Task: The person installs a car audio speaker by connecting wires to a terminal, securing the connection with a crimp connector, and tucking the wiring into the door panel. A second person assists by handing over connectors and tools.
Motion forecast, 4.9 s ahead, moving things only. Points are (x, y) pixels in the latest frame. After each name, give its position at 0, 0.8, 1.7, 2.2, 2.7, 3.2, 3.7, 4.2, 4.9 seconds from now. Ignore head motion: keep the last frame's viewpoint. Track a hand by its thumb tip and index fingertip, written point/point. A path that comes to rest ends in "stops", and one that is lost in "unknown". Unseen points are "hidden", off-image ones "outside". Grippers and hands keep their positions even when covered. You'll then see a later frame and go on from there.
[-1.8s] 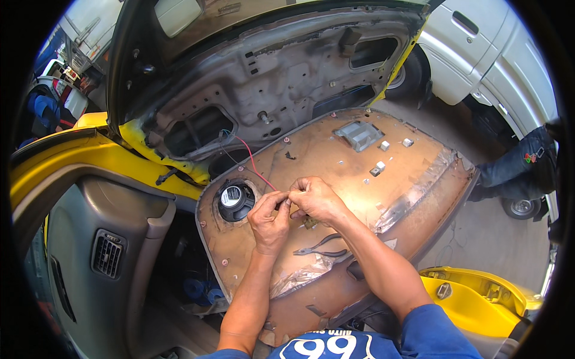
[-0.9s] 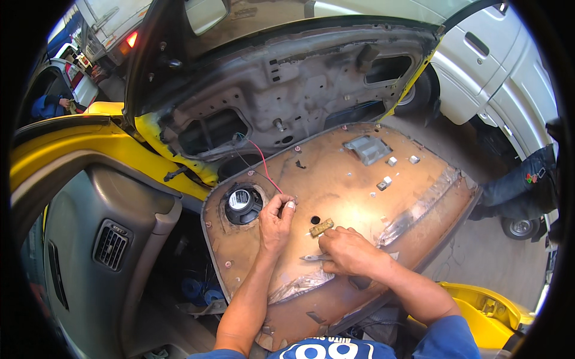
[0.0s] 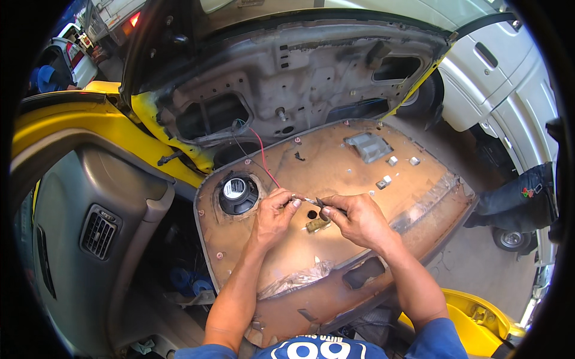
dark-handled pliers: (327, 205) (317, 208) (321, 203) (319, 203) (318, 205) (317, 206) (322, 205) (325, 200) (322, 241)
left hand: (300, 202)/(303, 195) (307, 211)/(308, 207) (303, 212)/(307, 191) (302, 209)/(299, 203) (303, 210)/(302, 205) (304, 212)/(303, 207) (305, 215)/(306, 209) (304, 214)/(303, 207) (299, 196)/(300, 194)
right hand: (326, 212)/(322, 206) (325, 212)/(322, 206) (331, 209)/(325, 203) (334, 206)/(326, 202) (335, 208)/(329, 206) (333, 210)/(326, 207) (332, 210)/(323, 203) (333, 206)/(324, 198) (319, 236)/(316, 223)

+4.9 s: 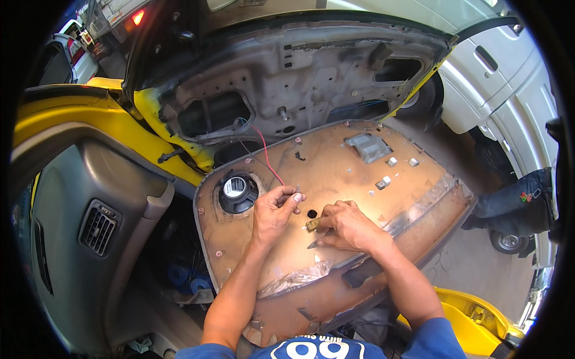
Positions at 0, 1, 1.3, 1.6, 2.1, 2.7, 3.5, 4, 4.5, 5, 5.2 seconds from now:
red and black speaker wire: (269, 163) (270, 167) (271, 165) (269, 166) (270, 165) (269, 166) (265, 156) (262, 143) stops
left hand: (299, 195)/(300, 193) (290, 193)/(290, 195) (295, 192)/(295, 193) (289, 192)/(288, 195) (300, 194)/(302, 195) (295, 191)/(297, 194) (267, 179)/(268, 177) (247, 198)/(229, 177) (248, 191)/(229, 175) stops
right hand: (319, 236)/(315, 223) (296, 210)/(300, 212) (299, 206)/(300, 206) (295, 210)/(299, 213) (301, 208)/(302, 208) (298, 213)/(298, 211) (284, 183)/(276, 174) (261, 173)/(256, 170) stops

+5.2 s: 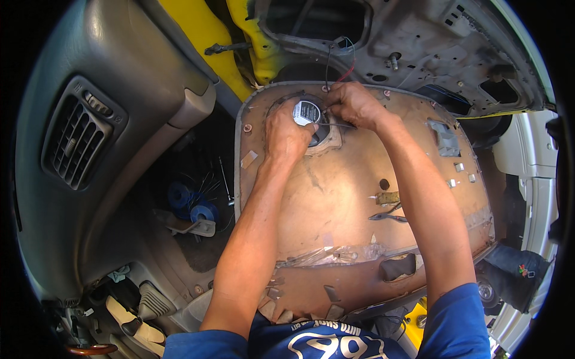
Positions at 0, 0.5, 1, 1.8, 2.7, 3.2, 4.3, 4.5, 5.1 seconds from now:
red and black speaker wire: (347, 74) (347, 74) (346, 74) (346, 73) (342, 75) (342, 90) (348, 89) (350, 90) (367, 102)
left hand: (314, 125)/(296, 100) (314, 127)/(296, 99) (313, 126)/(296, 98) (313, 126)/(301, 99) (310, 126)/(301, 99) (305, 115)/(308, 93) (299, 112)/(288, 95) (302, 113)/(292, 95) (366, 188)/(367, 178)
right hand: (334, 111)/(325, 105) (331, 111)/(326, 106) (329, 113)/(325, 107) (330, 109)/(326, 105) (338, 105)/(330, 96) (348, 135)/(341, 122) (318, 114)/(325, 110) (322, 118)/(328, 113) (401, 213)/(396, 207)

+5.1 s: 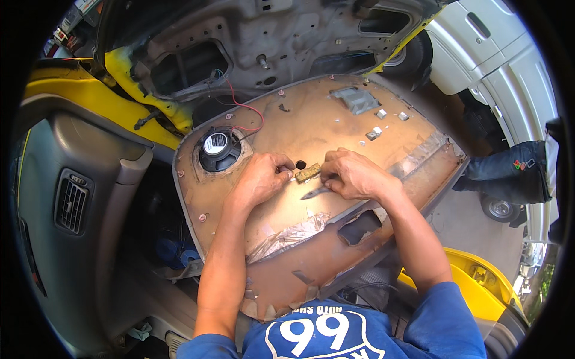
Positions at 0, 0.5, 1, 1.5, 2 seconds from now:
red and black speaker wire: (255, 110) (255, 110) (255, 110) (252, 109) (244, 117)
left hand: (289, 175)/(289, 166) (227, 144)/(224, 133) (215, 134)/(216, 123) (243, 140)/(239, 135) (259, 141)/(256, 137)
right hand: (331, 180)/(324, 178) (322, 181)/(312, 176) (323, 171)/(321, 166) (330, 158)/(323, 154) (318, 160)/(311, 168)

